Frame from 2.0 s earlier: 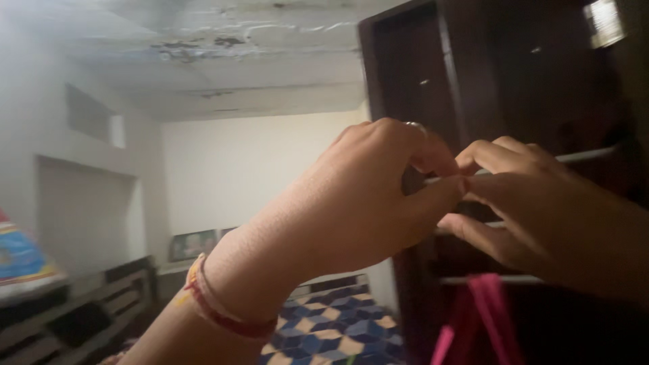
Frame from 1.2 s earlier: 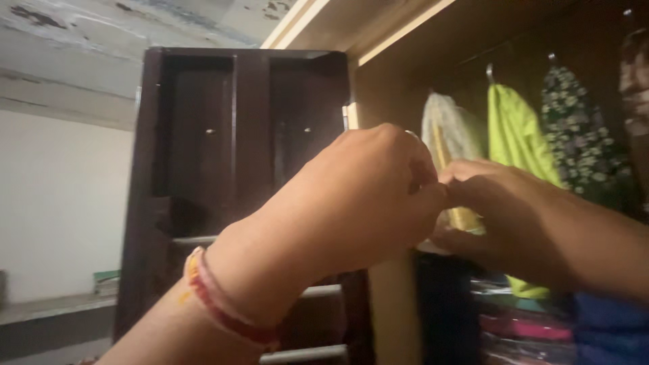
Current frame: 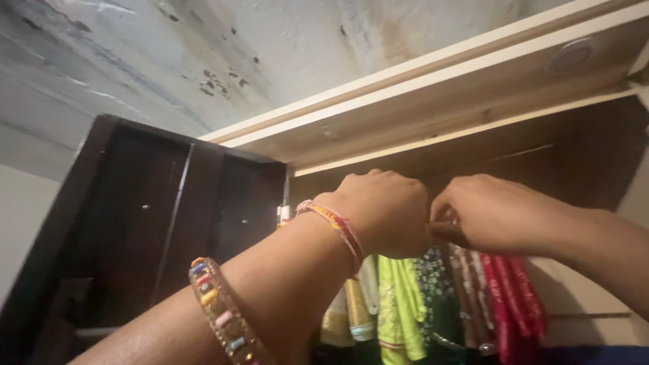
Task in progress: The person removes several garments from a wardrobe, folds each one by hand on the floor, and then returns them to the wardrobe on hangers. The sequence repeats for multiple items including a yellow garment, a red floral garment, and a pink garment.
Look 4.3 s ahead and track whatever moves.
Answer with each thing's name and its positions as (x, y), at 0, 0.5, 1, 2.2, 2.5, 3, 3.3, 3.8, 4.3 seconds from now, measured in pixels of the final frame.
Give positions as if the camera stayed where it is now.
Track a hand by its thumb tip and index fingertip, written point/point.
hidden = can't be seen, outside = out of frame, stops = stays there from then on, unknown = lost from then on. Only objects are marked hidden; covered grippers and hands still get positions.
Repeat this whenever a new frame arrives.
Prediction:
red floral garment on a wire hanger: (510, 302) (510, 302) (510, 302) (510, 302) (510, 302) (510, 302) (510, 302) (516, 232) (545, 225)
left hand: (417, 240)/(403, 230) (445, 234)/(430, 214) (458, 208)/(441, 198) (454, 207)/(443, 188) (451, 195)/(443, 178) (467, 199)/(457, 169) (470, 196)/(458, 173) (462, 196)/(454, 182) (462, 198)/(450, 183)
right hand: (420, 239)/(435, 233) (456, 219)/(462, 211) (473, 203)/(476, 195) (458, 143)/(469, 156) (460, 148)/(469, 159) (472, 144)/(470, 145) (481, 147)/(486, 146) (488, 152)/(500, 170) (533, 152)/(533, 150)

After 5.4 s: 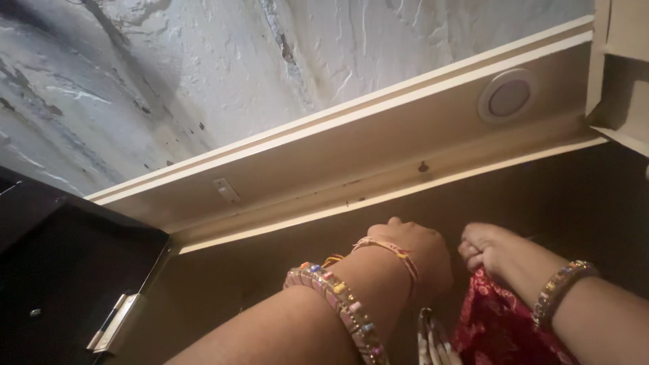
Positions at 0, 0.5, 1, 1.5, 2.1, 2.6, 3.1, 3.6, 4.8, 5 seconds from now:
red floral garment on a wire hanger: (497, 326) (490, 342) outside outside outside outside outside outside outside outside
left hand: (435, 281)/(423, 265) (431, 293)/(417, 270) (413, 305)/(399, 289) (385, 287)/(376, 290) (356, 259)/(356, 280) (373, 279)/(362, 295) (358, 323)/(352, 330) (307, 346)/(297, 353) (197, 328)/outside (162, 318)/outside
right hand: (473, 253)/(474, 249) (458, 249)/(458, 246) (441, 256)/(439, 253) (409, 268)/(405, 267) (335, 279)/(332, 289) (350, 318)/(336, 323) (293, 358)/(291, 359) outside (258, 354)/(256, 362) (220, 361)/outside

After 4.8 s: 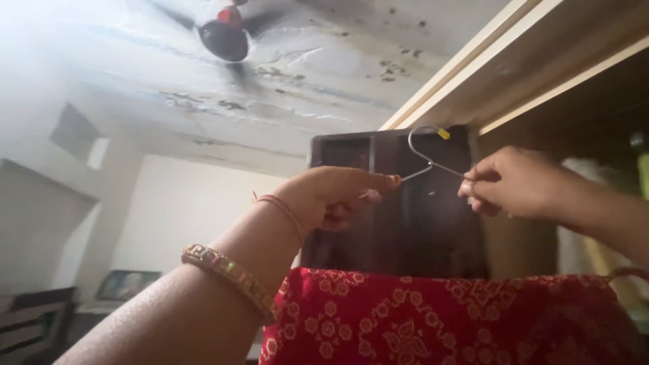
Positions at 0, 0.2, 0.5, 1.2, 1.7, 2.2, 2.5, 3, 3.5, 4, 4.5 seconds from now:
red floral garment on a wire hanger: (436, 319) (409, 319) (356, 325) outside outside outside outside outside outside outside hidden
left hand: (396, 182)/(377, 204) (377, 181)/(357, 209) (338, 195)/(309, 219) (248, 252)/(198, 277) (103, 342)/(57, 362) outside outside outside outside outside unknown
right hand: (461, 191)/(468, 196) (435, 198)/(438, 203) (391, 218)/(393, 224) (291, 270)/(295, 274) (181, 324)/(183, 328) outside outside outside outside outside outside

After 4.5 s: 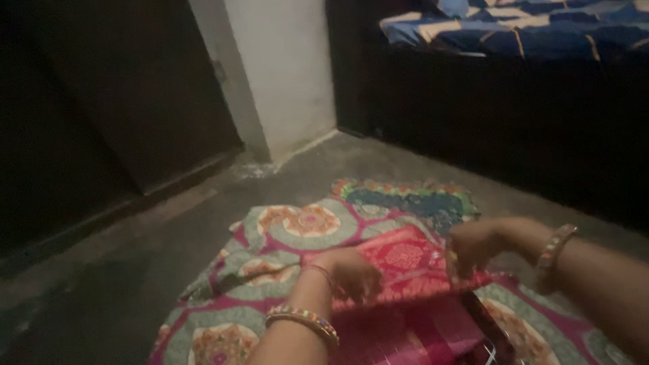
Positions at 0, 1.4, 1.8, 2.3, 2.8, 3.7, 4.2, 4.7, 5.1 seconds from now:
red floral garment on a wire hanger: (406, 269) (454, 278) (454, 278) (454, 278) (454, 278) hidden hidden hidden hidden
left hand: (377, 284)/(379, 292) (433, 200)/(428, 201) (472, 147)/(464, 149) (500, 114)/(489, 121) outside unknown
right hand: (459, 278)/(455, 282) (454, 211)/(448, 208) (475, 162)/(464, 162) (496, 129)/(486, 130) outside unknown

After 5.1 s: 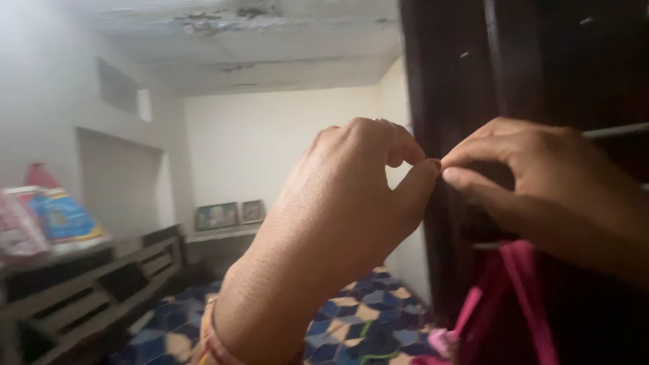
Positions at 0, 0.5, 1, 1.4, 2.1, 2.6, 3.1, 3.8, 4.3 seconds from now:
left hand: (429, 164)/(418, 160) outside/(608, 116) outside outside outside outside outside outside outside
right hand: (443, 179)/(454, 169) (619, 120)/(604, 116) outside outside outside outside outside outside outside

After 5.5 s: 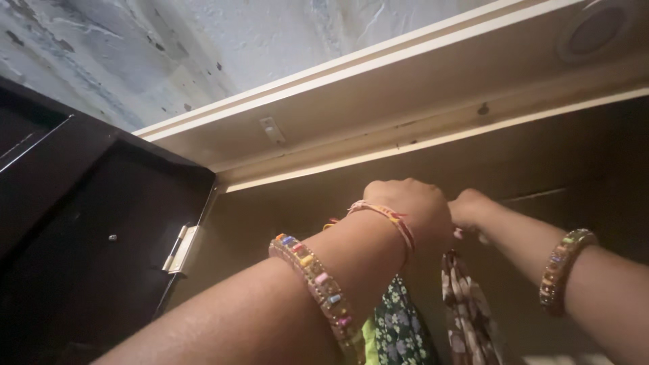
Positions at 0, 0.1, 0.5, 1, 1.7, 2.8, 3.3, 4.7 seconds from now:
brown floral garment on a wire hanger: (469, 309) (469, 309) (473, 305) (468, 301) (473, 309) outside outside outside
left hand: (446, 241)/(430, 223) (435, 245)/(423, 226) (432, 238)/(420, 224) (437, 240)/(424, 219) (428, 227)/(418, 218) (408, 252)/(384, 246) (388, 251)/(388, 267) outside
right hand: (445, 213)/(452, 223) (452, 211)/(446, 215) (442, 213)/(440, 216) (428, 215)/(424, 219) (422, 214)/(417, 219) (420, 220)/(417, 223) (366, 268)/(366, 275) outside

